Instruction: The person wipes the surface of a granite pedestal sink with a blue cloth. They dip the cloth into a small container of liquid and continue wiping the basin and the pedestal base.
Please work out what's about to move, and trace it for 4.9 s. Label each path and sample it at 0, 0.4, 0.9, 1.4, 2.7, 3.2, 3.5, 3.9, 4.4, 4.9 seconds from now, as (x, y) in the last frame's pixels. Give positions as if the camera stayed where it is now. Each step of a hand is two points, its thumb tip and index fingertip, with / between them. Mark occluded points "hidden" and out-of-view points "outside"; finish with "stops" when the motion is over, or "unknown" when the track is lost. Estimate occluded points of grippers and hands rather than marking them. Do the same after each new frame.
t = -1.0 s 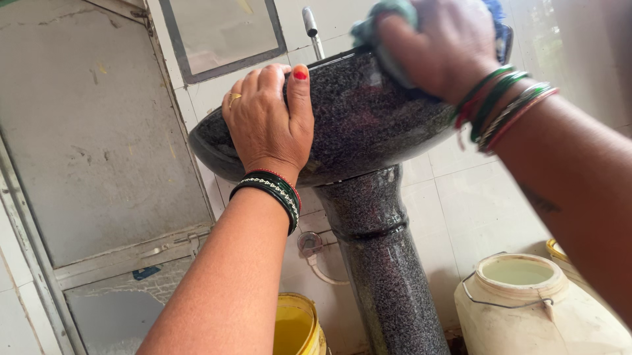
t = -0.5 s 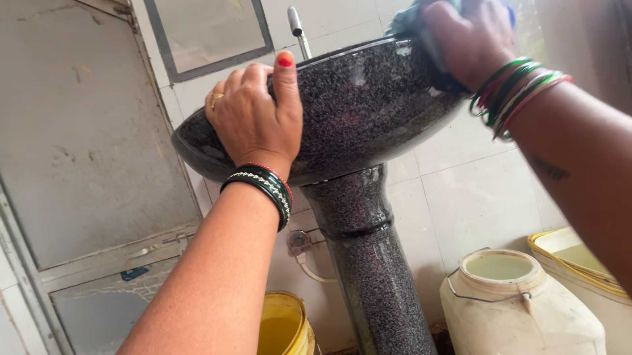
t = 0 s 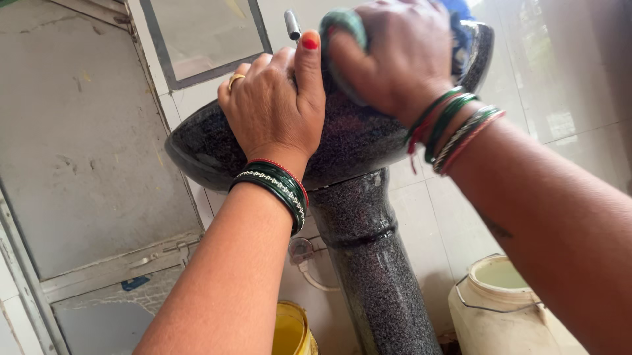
blue and teal patterned cloth: (395, 35) (442, 26) (445, 31) (444, 34) (490, 29) (492, 83) (466, 125) (437, 145) (433, 158) (412, 161)
left hand: (312, 39)/(299, 71) (308, 36)/(294, 73) outside/(361, 65) (408, 8)/(361, 43) (412, 2)/(360, 43) (414, 8)/(360, 48) (415, 11)/(361, 45) (411, 5)/(359, 29) (408, 18)/(356, 43) (403, 13)/(355, 37)
right hand: (339, 34)/(356, 42) (422, 13)/(409, 11) (437, 6)/(452, 10) (449, 26)/(437, 11) (508, 8)/(477, 5) (507, 61)/(469, 60) (490, 99)/(461, 87) (457, 111)/(435, 100) (453, 122)/(426, 106) (436, 125)/(412, 113)

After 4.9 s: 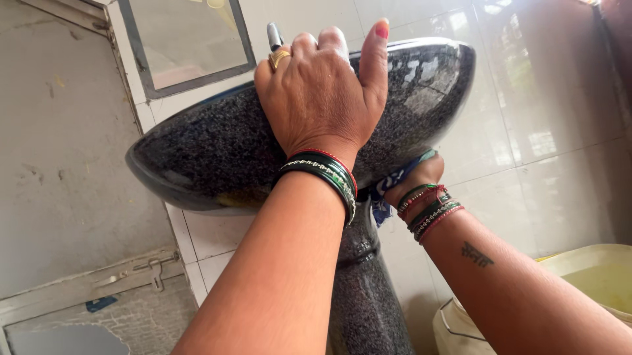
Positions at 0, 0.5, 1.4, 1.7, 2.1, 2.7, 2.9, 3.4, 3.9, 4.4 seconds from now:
blue and teal patterned cloth: (397, 179) (387, 178) (415, 170) (453, 118) (374, 18) (454, 33) (455, 25) (344, 40) (411, 37) (395, 39)
left hand: (380, 24)/(332, 50) (377, 16)/(330, 44) (279, 46)/(232, 34) (274, 46)/(231, 41) (260, 40)/(228, 43) (256, 40)/(229, 47) (250, 37)/(223, 44) (213, 20)/(205, 32) (213, 79)/(162, 36) (206, 71)/(193, 52)
right hand: (421, 144)/(397, 131) (423, 121)/(377, 109) (446, 125)/(416, 123) (435, 77)/(475, 93) (317, 54)/outside (453, 33)/(447, 38) (459, 17)/(443, 36) (235, 66)/(267, 45) (397, 40)/(404, 31) (343, 35)/(375, 36)

